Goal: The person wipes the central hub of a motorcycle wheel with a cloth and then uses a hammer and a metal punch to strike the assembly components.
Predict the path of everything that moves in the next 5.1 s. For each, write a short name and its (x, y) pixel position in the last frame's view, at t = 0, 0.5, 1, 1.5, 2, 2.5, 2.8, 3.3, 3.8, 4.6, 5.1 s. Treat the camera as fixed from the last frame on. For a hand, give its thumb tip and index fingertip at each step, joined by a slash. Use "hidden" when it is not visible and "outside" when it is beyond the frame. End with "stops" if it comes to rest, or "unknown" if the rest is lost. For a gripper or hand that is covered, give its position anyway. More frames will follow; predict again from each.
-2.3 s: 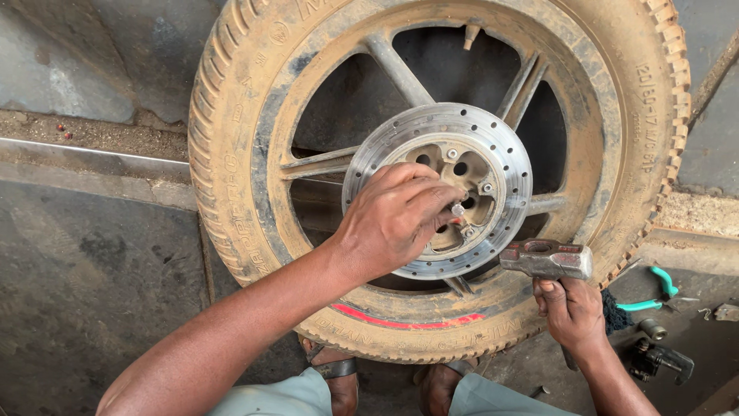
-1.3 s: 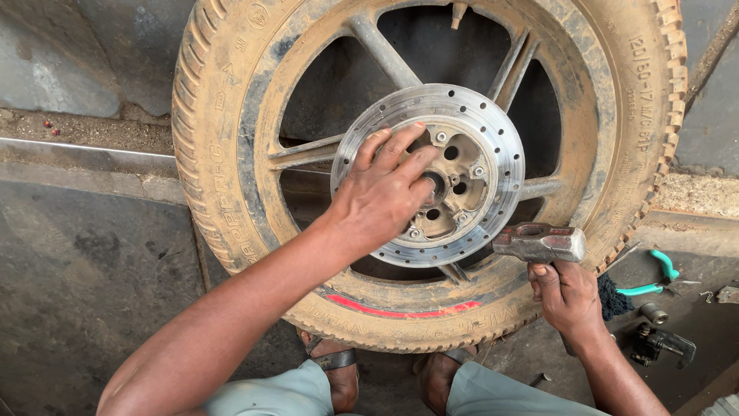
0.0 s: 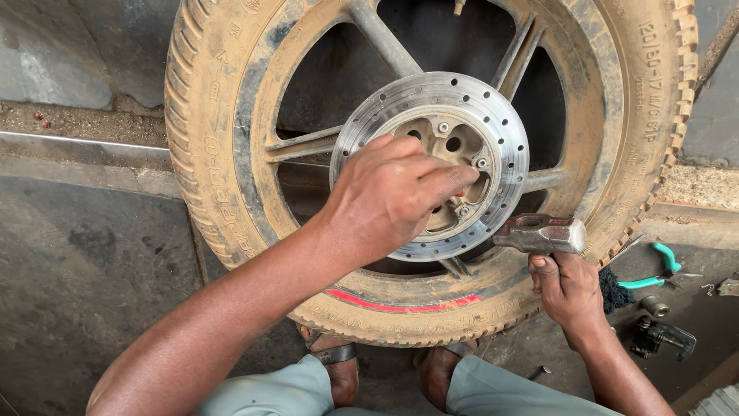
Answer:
steel hammer: (542, 238) (541, 238) (540, 235) (541, 231) (534, 231) (534, 226) (538, 227) (535, 229) (536, 222) (528, 228) (531, 242)
metal punch: (457, 192) (454, 188) (451, 185) (448, 182) (442, 180) (427, 170) (435, 172) (448, 175) (445, 164) (429, 169) (424, 170)
left hand: (436, 185)/(463, 174) (421, 183)/(430, 178) (423, 189)/(425, 178) (435, 174)/(451, 160) (427, 174)/(441, 159) (428, 190)/(437, 180) (417, 179)/(428, 168) (432, 173)/(443, 160) (434, 161)/(445, 152) (438, 171)/(400, 118) (424, 169)/(364, 118)
right hand: (535, 253)/(536, 263) (536, 252)/(537, 261) (533, 250)/(535, 261) (535, 247)/(537, 257) (530, 246)/(532, 253) (529, 244)/(531, 250) (530, 244)/(534, 248) (529, 245)/(533, 248) (531, 240)/(535, 239) (524, 249)/(530, 245) (529, 265)/(540, 261)

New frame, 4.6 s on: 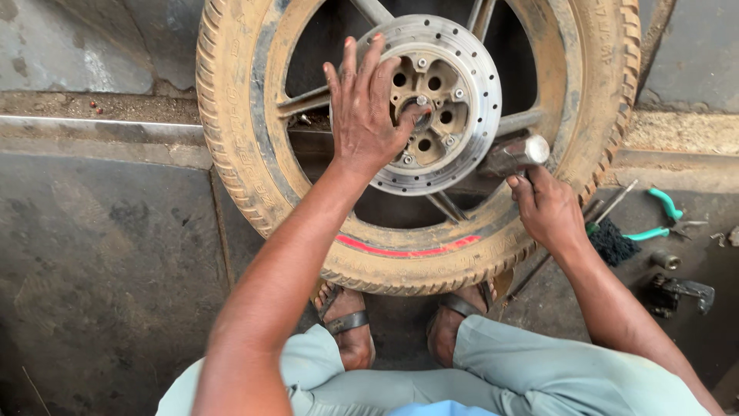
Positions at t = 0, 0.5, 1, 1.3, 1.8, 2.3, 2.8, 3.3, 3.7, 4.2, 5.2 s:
steel hammer: (515, 159) (519, 168) (431, 96) (480, 92) (502, 165) (510, 163) (510, 167) (510, 165) (508, 165) (515, 159) (517, 156)
metal punch: (421, 105) (418, 109) (416, 112) (414, 113) (403, 104) (417, 95) (416, 104) (413, 101) (411, 92) (413, 81) hidden
left hand: (429, 108)/(394, 61) (418, 111)/(366, 66) (413, 115)/(354, 68) (411, 113)/(362, 68) (404, 106)/(398, 98) (412, 98)/(404, 97) (413, 109)/(405, 105) (416, 102)/(407, 98) (413, 96)/(407, 91) (419, 86)/(411, 85) (423, 78)/(417, 77)
right hand: (514, 176)/(520, 177) (520, 187)/(530, 187) (441, 116)/(472, 101) (483, 120)/(499, 125) (505, 179)/(507, 197) (510, 177)/(509, 198) (511, 180)/(510, 201) (510, 178)/(510, 200) (510, 178)/(509, 198) (514, 171)/(513, 191) (517, 170)/(516, 188)

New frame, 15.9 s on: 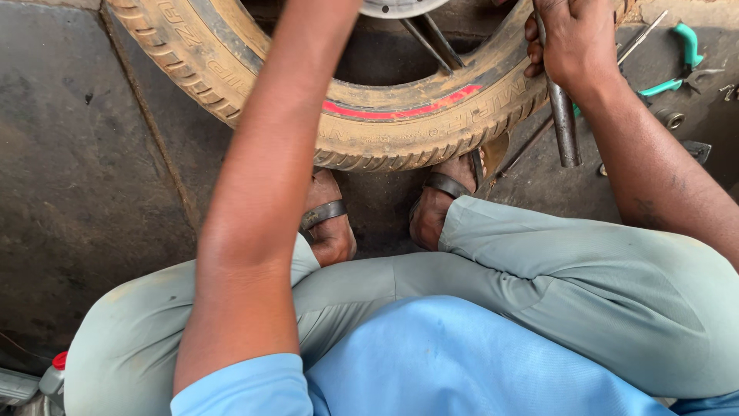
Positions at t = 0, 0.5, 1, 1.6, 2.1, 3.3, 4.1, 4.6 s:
steel hammer: (559, 98) (555, 73) outside outside outside outside outside outside
right hand: outside/(533, 16) outside/(536, 5) outside/(530, 27) outside/(524, 32) outside/(521, 34) outside/(523, 32) stops

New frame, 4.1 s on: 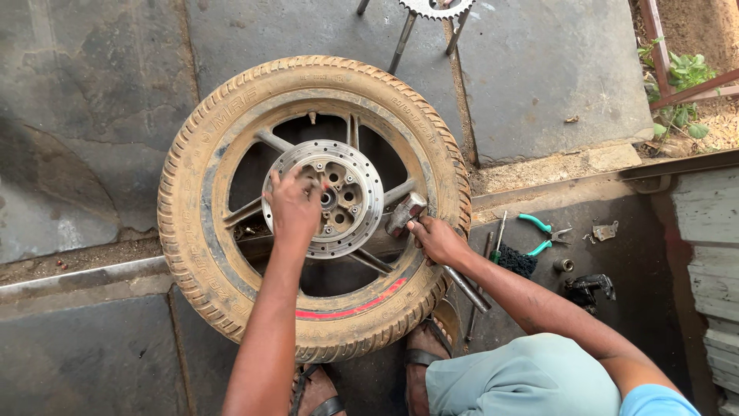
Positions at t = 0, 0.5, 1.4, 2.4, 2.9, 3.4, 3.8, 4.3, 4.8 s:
left hand: (322, 190)/(318, 189) (327, 193)/(319, 190) (328, 192)/(319, 190) (316, 176)/(314, 181) (325, 179)/(320, 180) (319, 176)/(309, 180) (319, 183)/(313, 182) (322, 180)/(313, 186) (326, 182)/(315, 187)

